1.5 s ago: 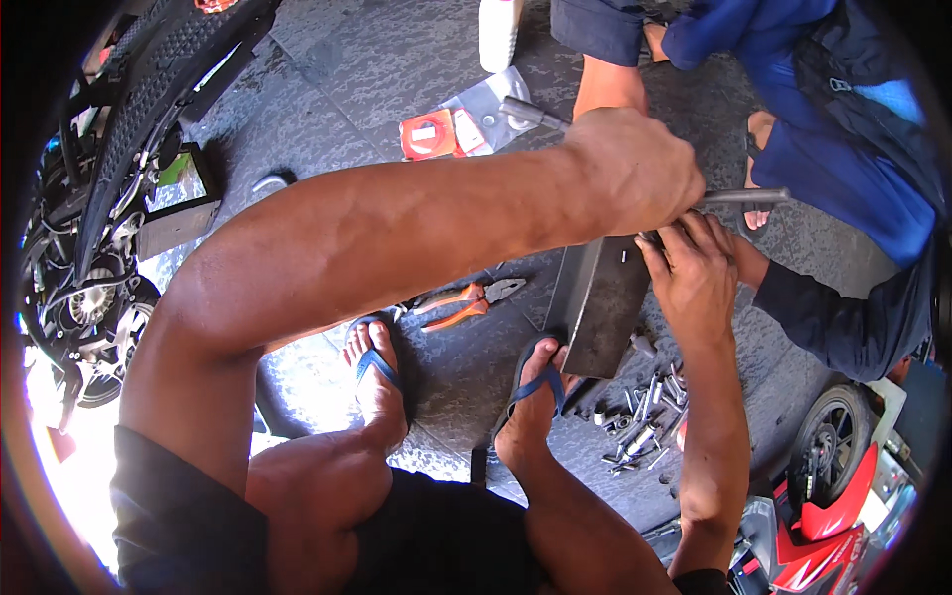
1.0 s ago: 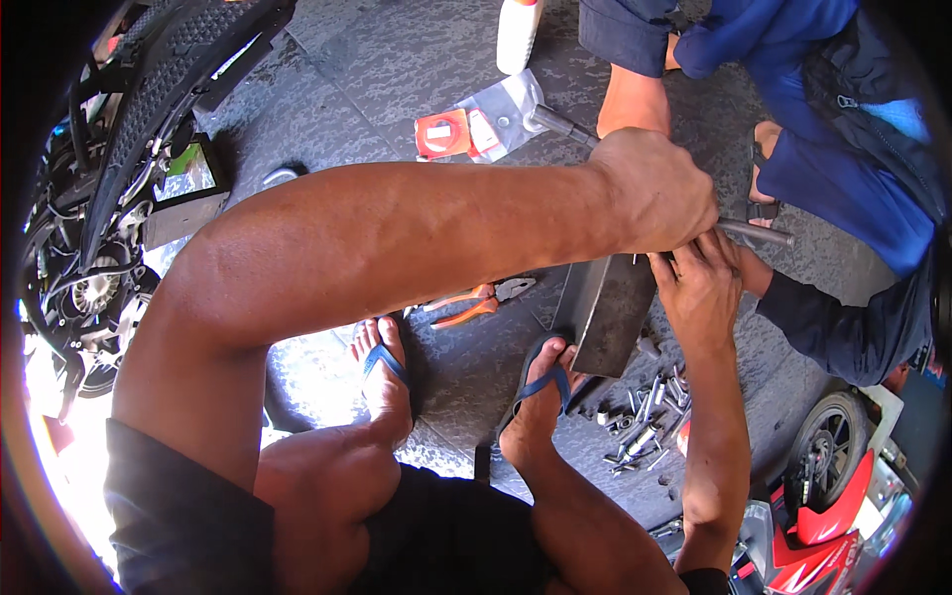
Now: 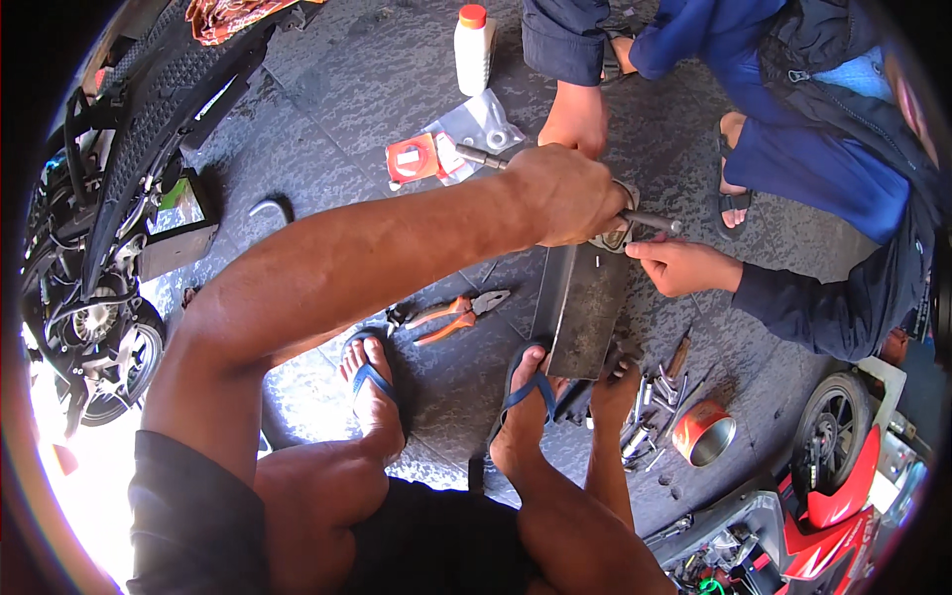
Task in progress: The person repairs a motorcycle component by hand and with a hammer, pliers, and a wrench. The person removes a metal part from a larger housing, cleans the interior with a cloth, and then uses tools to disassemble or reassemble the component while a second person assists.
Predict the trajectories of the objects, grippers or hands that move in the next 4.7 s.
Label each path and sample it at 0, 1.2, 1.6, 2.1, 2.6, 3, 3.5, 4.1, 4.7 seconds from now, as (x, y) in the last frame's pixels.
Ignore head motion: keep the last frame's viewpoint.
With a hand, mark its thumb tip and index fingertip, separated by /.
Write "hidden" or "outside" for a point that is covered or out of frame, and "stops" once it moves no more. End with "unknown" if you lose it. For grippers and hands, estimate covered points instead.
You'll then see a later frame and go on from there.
T-handle socket wrench: (573, 193) (627, 224) (622, 210) (638, 221) (643, 225) (630, 226) (636, 233) (638, 279) (638, 277)
left hand: (618, 228)/(585, 212) (621, 249)/(610, 227) (656, 299)/(645, 259) (633, 253)/(622, 219) (633, 252)/(624, 217) (636, 254)/(625, 224) (634, 277)/(631, 214) (689, 306)/(667, 292) (671, 268)/(652, 265)
right hand: (600, 366)/(621, 360) (662, 298)/(686, 260) (658, 225)/(658, 228) (663, 239)/(680, 239) (666, 251)/(680, 248) (654, 252)/(666, 245) (633, 258)/(640, 240) (595, 295)/(598, 267) (644, 386)/(660, 375)

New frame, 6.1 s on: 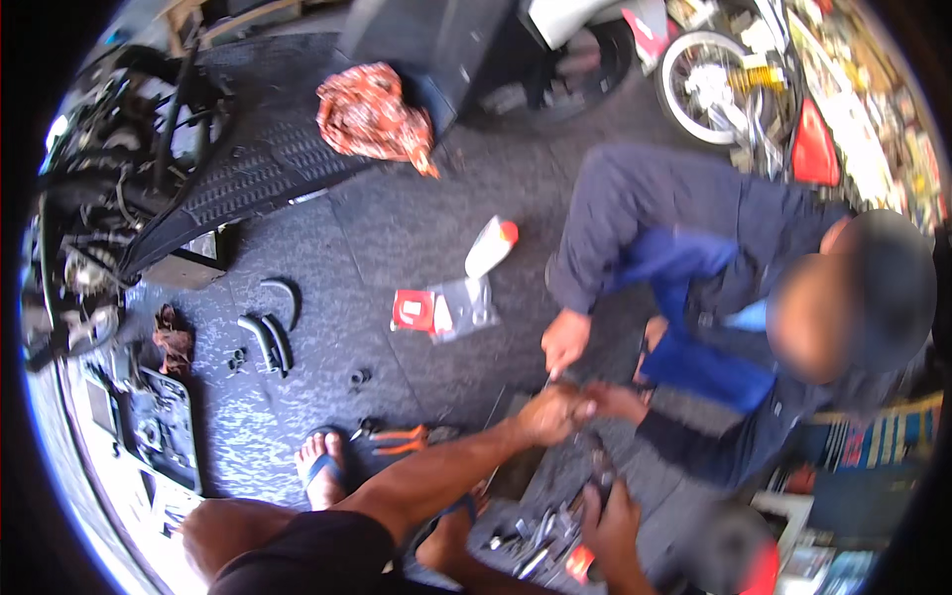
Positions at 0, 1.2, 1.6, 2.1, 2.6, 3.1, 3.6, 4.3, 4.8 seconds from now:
T-handle socket wrench: (568, 414) (482, 453) (393, 420) (404, 404) stops
silver metal pump housing: (556, 401) (556, 401) (556, 401) (556, 401) (556, 401) (556, 401) (556, 401) (541, 415) (463, 425)
hammer: (597, 458) (532, 509) (532, 509) (532, 509) (532, 509) (532, 509) (532, 509) (532, 509) hidden
small metal bearing: hidden hidden hidden hidden hidden (479, 408) (465, 375) (465, 375) hidden
left hand: (599, 404)/(590, 404) (513, 445)/(491, 441) (420, 426)/(409, 410) (508, 423)/(499, 401) (520, 418)/(510, 411) (439, 346)/(427, 339) (357, 409)/(352, 405) (434, 416)/(428, 413) (458, 375)/(489, 392)
right hand: (580, 495)/(601, 481) (580, 458)/(578, 455) (574, 409)/(572, 402) (566, 393)/(572, 390) (563, 409)/(566, 404) (480, 403)/(483, 394) (418, 421)/(419, 416) (528, 429)/(556, 412) (479, 452)/(501, 418)

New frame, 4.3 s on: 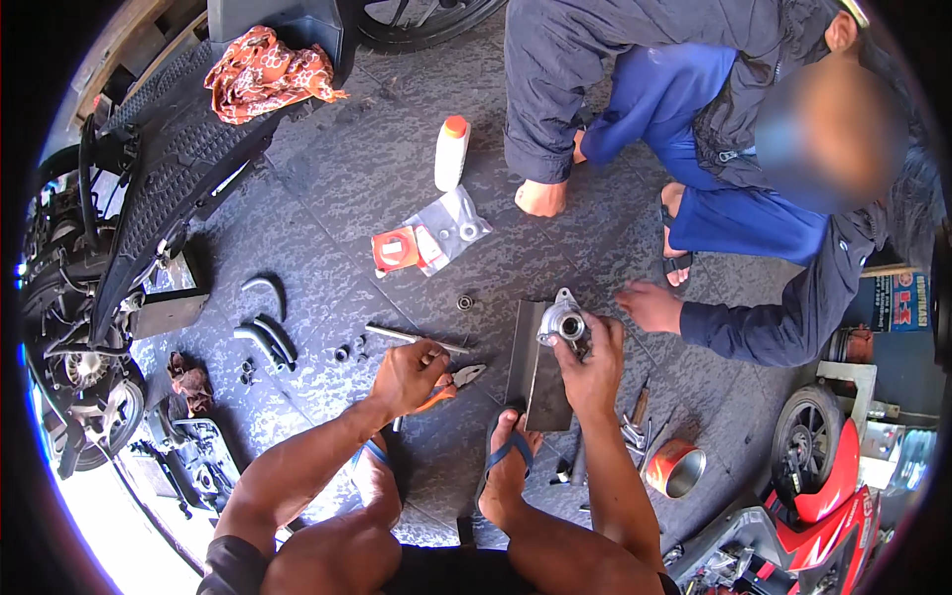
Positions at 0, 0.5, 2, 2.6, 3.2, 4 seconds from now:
silver metal pump housing: (565, 323) (457, 362) (275, 412) (297, 407) (309, 403) (324, 383)
long steel rod: hidden hidden (386, 530) (392, 518) (404, 513) (423, 466)
left hand: (448, 358)/(443, 356) (434, 301)/(486, 312) (241, 354)/(315, 338) (276, 359)/(347, 351) (309, 349)/(337, 364) (311, 333)/(347, 336)
right hand: (556, 343)/(583, 314) (493, 388)/(502, 339) (361, 537)/(395, 537) (349, 476)/(349, 483) (352, 464)/(366, 485) (385, 445)/(410, 464)

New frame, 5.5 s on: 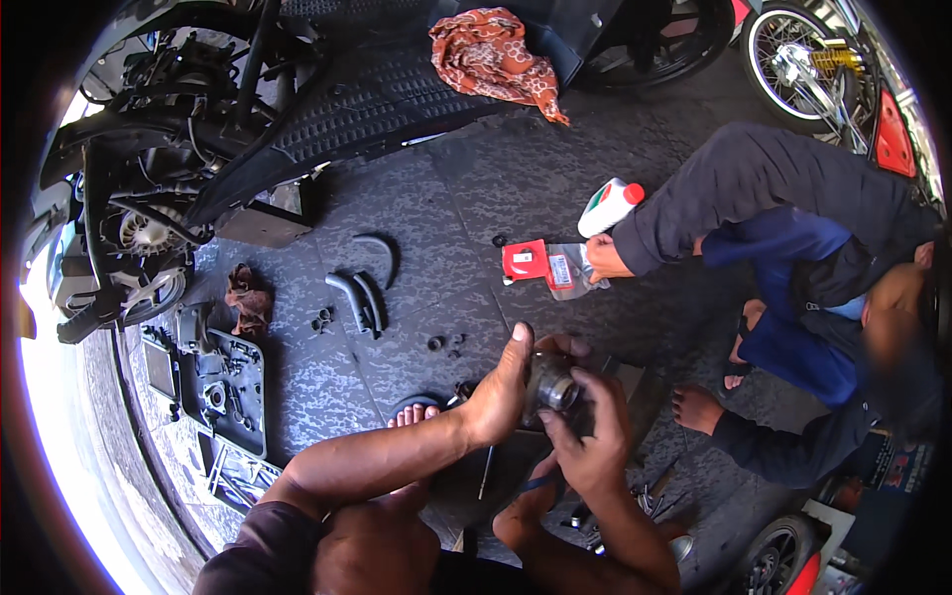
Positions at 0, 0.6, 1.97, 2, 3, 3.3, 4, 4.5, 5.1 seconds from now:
silver metal pump housing: (550, 387) (635, 418) (638, 418) (638, 418) (638, 418) (638, 418) (633, 415) (629, 413) (626, 412)
left hand: (513, 320)/(580, 354) (555, 382)/(578, 381) (439, 423)/(436, 417) (439, 435)/(435, 424) (424, 400)/(422, 398) (426, 405)/(425, 404) (449, 412)/(448, 410) stops
right hand: (546, 415)/(577, 372) (675, 430)/(640, 396) (582, 483)/(578, 475) (565, 492)/(560, 483) (618, 498)/(630, 494) (562, 517)/(574, 513) (638, 430)/(654, 416) stops

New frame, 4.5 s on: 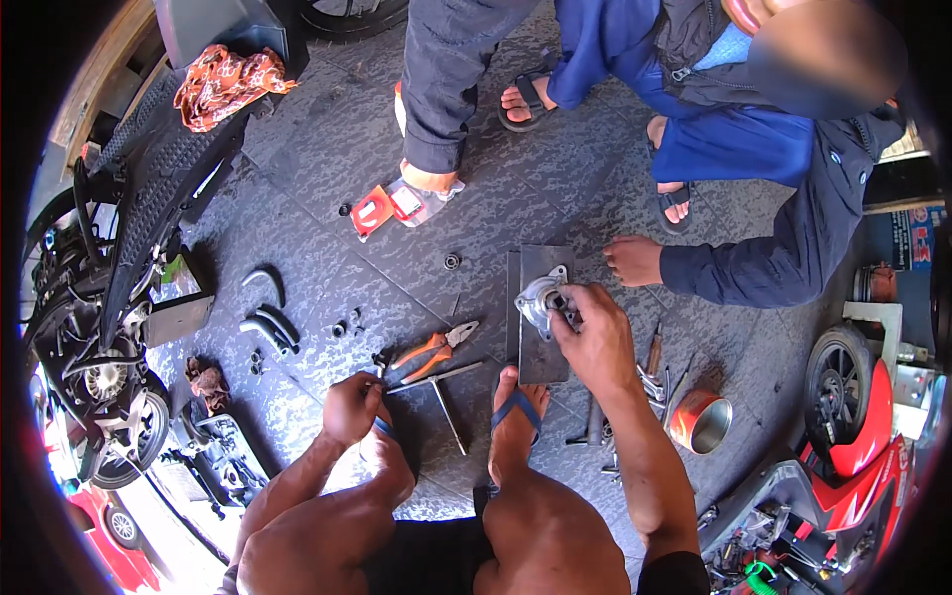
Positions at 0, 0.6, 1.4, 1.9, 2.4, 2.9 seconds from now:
hammer: (595, 421) (595, 421) (604, 384) (608, 370) (614, 350) (737, 350)
steel socket: (559, 303) (557, 303) (501, 423) hidden hidden hidden
left hand: (376, 385)/(378, 386) (378, 383)/(378, 383) (427, 365)/(421, 346) (521, 345)/(517, 288) (556, 326)/(558, 278) (557, 326)/(556, 277)
right hand: (556, 315)/(566, 291) (556, 317)/(561, 293) (495, 417)/(507, 413) (599, 392)/(615, 389) (612, 395)/(612, 385) (666, 397)/(669, 373)

